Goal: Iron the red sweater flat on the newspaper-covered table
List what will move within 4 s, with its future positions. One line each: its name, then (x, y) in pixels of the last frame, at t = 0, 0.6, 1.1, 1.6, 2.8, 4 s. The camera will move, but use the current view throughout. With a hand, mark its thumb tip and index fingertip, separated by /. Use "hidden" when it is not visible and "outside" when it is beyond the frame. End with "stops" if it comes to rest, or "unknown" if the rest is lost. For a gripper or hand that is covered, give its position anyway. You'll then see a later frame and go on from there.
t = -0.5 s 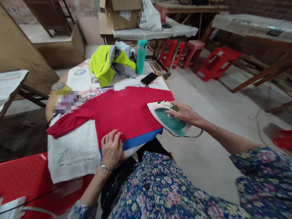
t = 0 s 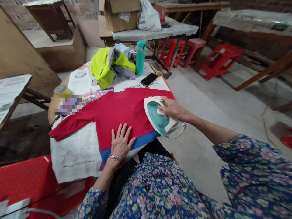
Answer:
white and teal steam iron: (162, 116) (152, 105) (163, 109) (138, 126) (147, 130) (122, 95)
left hand: (132, 137)/(131, 127) (132, 137)/(131, 127) (132, 137)/(130, 129) (127, 138)/(127, 141) (125, 141)/(126, 142) (150, 137)/(149, 124)
right hand: (158, 107)/(154, 101) (149, 98)/(146, 93) (157, 100)/(155, 95) (135, 121)/(128, 112) (145, 125)/(138, 115) (118, 92)/(118, 86)

